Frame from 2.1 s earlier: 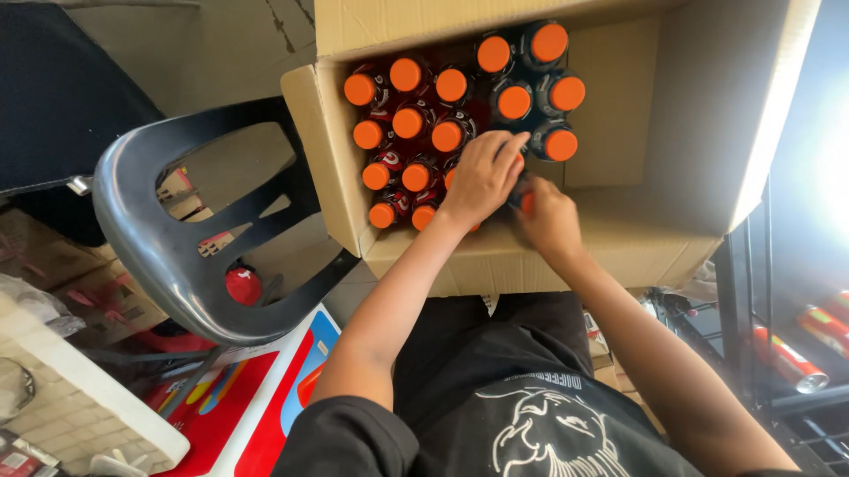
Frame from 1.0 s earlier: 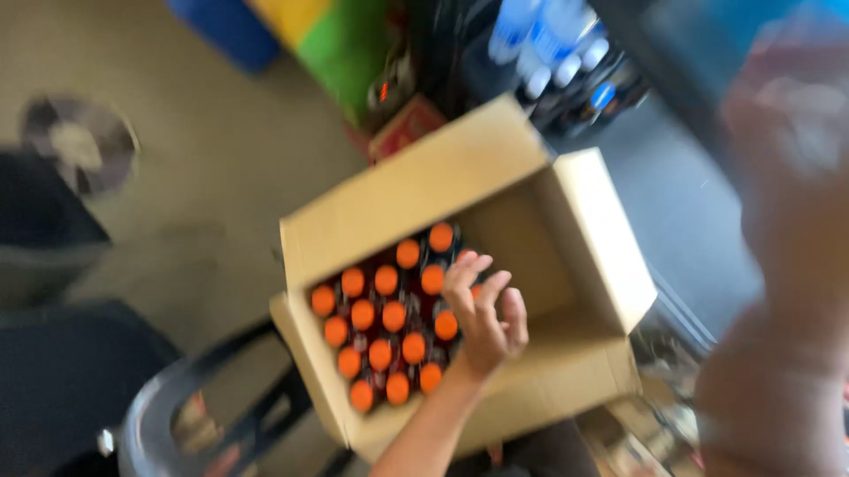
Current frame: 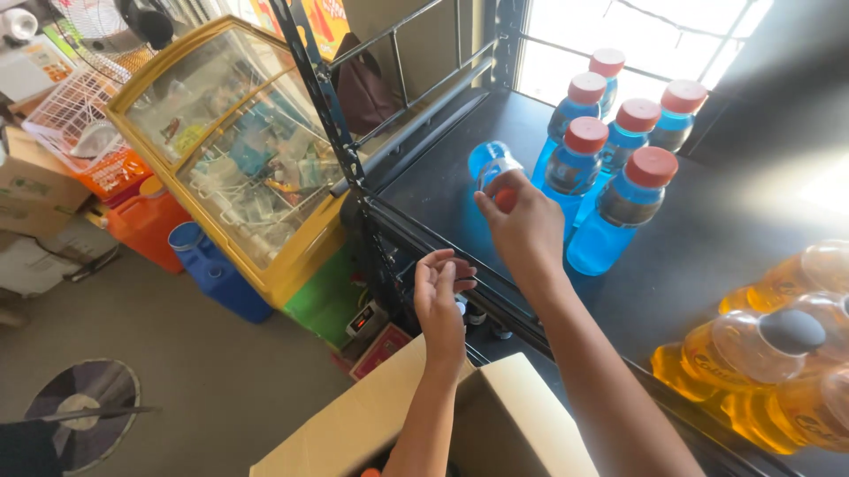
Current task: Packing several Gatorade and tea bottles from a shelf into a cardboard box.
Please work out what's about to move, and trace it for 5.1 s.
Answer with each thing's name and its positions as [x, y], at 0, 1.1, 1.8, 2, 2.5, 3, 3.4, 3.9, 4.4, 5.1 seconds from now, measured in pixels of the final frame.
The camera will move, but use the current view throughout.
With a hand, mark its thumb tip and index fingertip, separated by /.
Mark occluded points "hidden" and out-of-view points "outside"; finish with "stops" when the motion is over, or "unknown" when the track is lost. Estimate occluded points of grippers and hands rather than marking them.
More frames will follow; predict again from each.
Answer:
blue Gatorade bottle: [496, 175] [474, 465] outside outside outside outside outside stops
left hand: [448, 265]/[452, 253] outside/[511, 475] outside outside outside outside outside outside outside outside
right hand: [473, 201]/[491, 198] outside/[506, 469] outside outside/[490, 457] outside/[487, 469] outside/[499, 454] [497, 443]/[500, 450] [489, 384]/[488, 397] [453, 387]/[448, 396] [465, 389]/[462, 396]

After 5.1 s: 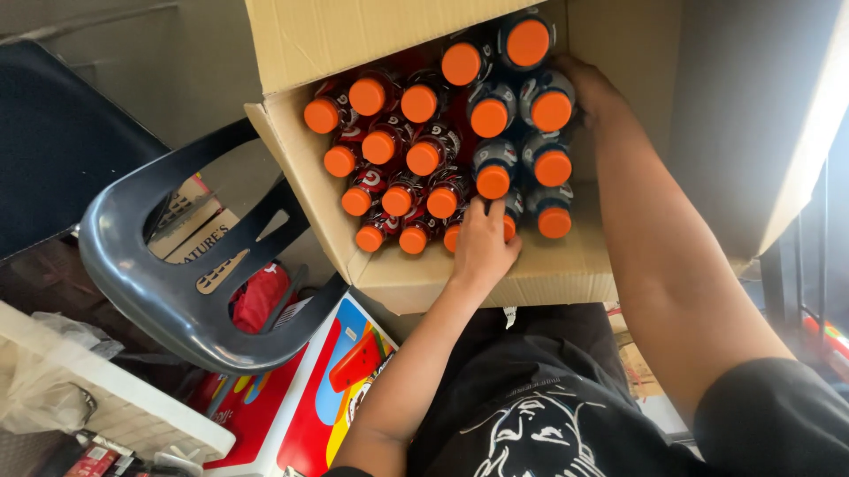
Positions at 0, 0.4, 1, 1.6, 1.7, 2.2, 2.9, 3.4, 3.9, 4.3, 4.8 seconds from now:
blue Gatorade bottle: hidden hidden hidden hidden hidden hidden hidden [816, 398] [603, 106] [552, 58] [544, 41]
blue Gatorade bottle: hidden hidden hidden hidden hidden hidden hidden [764, 334] [626, 123] [576, 97] [587, 43]
left hand: [515, 241]/[502, 194] [516, 239]/[502, 193] [517, 230]/[505, 194] [644, 211]/[657, 177] outside unknown
right hand: [555, 57]/[540, 65] [546, 66]/[536, 66] [545, 131]/[539, 140] [585, 134]/[591, 125] [705, 173]/[751, 108] unknown

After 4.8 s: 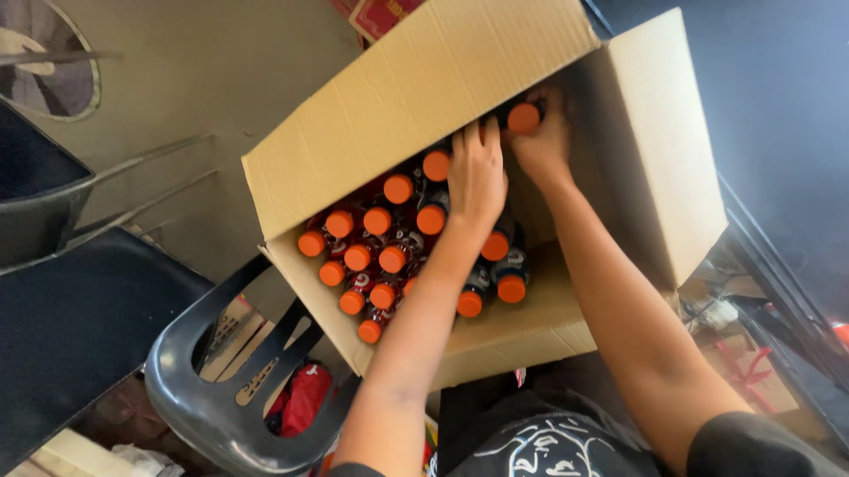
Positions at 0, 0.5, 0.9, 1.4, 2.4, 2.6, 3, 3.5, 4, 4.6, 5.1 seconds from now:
blue Gatorade bottle: [523, 119] [512, 99] stops
blue Gatorade bottle: hidden hidden hidden hidden hidden outside [569, 238] [507, 150] [494, 154] hidden hidden
blue Gatorade bottle: hidden hidden hidden hidden hidden [778, 389] [611, 232] [544, 144] [537, 137] hidden hidden
left hand: [490, 157]/[491, 116] [559, 184]/[529, 171] unknown
right hand: [506, 123]/[531, 98] [624, 206]/[672, 147] unknown

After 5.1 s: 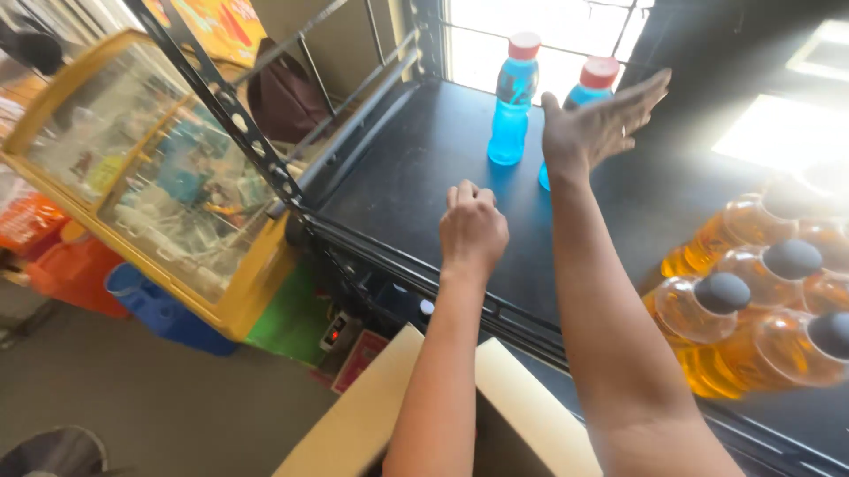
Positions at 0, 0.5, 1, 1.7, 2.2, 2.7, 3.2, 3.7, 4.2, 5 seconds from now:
blue Gatorade bottle: [581, 113] [493, 167] [496, 172] [432, 227] [450, 444] [484, 429] [474, 410] [461, 406] [454, 424] [454, 424]
blue Gatorade bottle: [512, 103] [512, 103] [518, 78] [502, 149] [495, 468] [510, 434] [493, 403] [491, 393] [480, 404] [480, 404]
amber tea bottle with black cap: [692, 311] [692, 311] [692, 311] [692, 311] hidden hidden hidden hidden hidden [642, 283]
amber tea bottle with black cap: [776, 352] [776, 352] [776, 352] [776, 352] hidden hidden hidden hidden hidden outside
left hand: [493, 212]/[490, 207] [531, 224]/[446, 155] [509, 199]/[472, 172] [474, 207]/[430, 201] [483, 448]/[436, 422] [492, 437]/[468, 405] [474, 424]/[474, 407] [466, 416]/[461, 394] [484, 417]/[474, 390] [730, 323]/[703, 206]
right hand: [541, 95]/[664, 68] [500, 191]/[487, 158] [501, 85]/[589, 51] [487, 166]/[503, 134] [523, 469]/[511, 446] [513, 457]/[515, 413] [493, 420]/[492, 385] [490, 413]/[503, 370] [501, 422]/[516, 377] [712, 320]/outside

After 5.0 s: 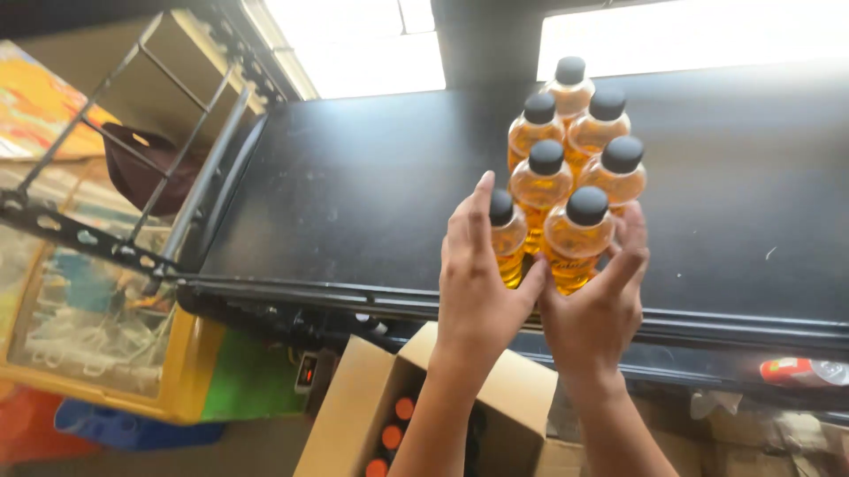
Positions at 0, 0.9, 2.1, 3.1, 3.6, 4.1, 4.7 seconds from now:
amber tea bottle with black cap: [504, 238] outside [448, 427] hidden hidden hidden [412, 448]
amber tea bottle with black cap: [577, 241] outside [471, 407] hidden hidden hidden [429, 425]
amber tea bottle with black cap: [543, 183] [543, 183] [543, 183] [543, 183] [539, 263] outside [459, 476]
amber tea bottle with black cap: [614, 179] [614, 179] [614, 179] [614, 179] [605, 260] [660, 466] [475, 458]
left hand: [539, 259]/[480, 176] outside/[447, 476] [439, 432]/[436, 431] [586, 275]/[530, 197] [570, 278]/[515, 231] outside outside/[444, 464]
right hand: [540, 257]/[640, 208] [524, 476]/[535, 444] [461, 415]/[467, 397] [613, 258]/[698, 200] [574, 277]/[640, 235] outside [488, 462]/[480, 434]

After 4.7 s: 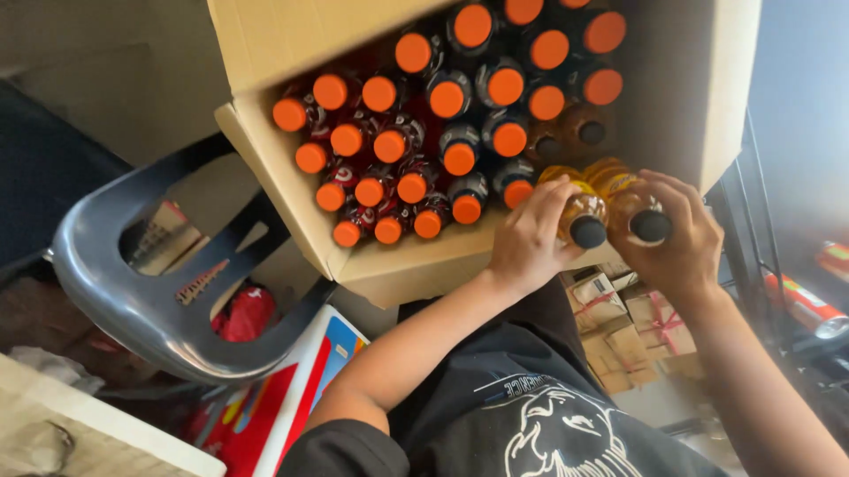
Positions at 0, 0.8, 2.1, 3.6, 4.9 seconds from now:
amber tea bottle with black cap: [574, 209] [537, 177] hidden hidden hidden
amber tea bottle with black cap: [631, 209] [574, 172] hidden hidden hidden
amber tea bottle with black cap: hidden hidden hidden [823, 66] [616, 112]
amber tea bottle with black cap: hidden hidden hidden [787, 215] [699, 99]
left hand: [586, 238]/[574, 187] [544, 194]/[534, 179] unknown
right hand: [612, 217]/[650, 187] [564, 185]/[583, 159] unknown

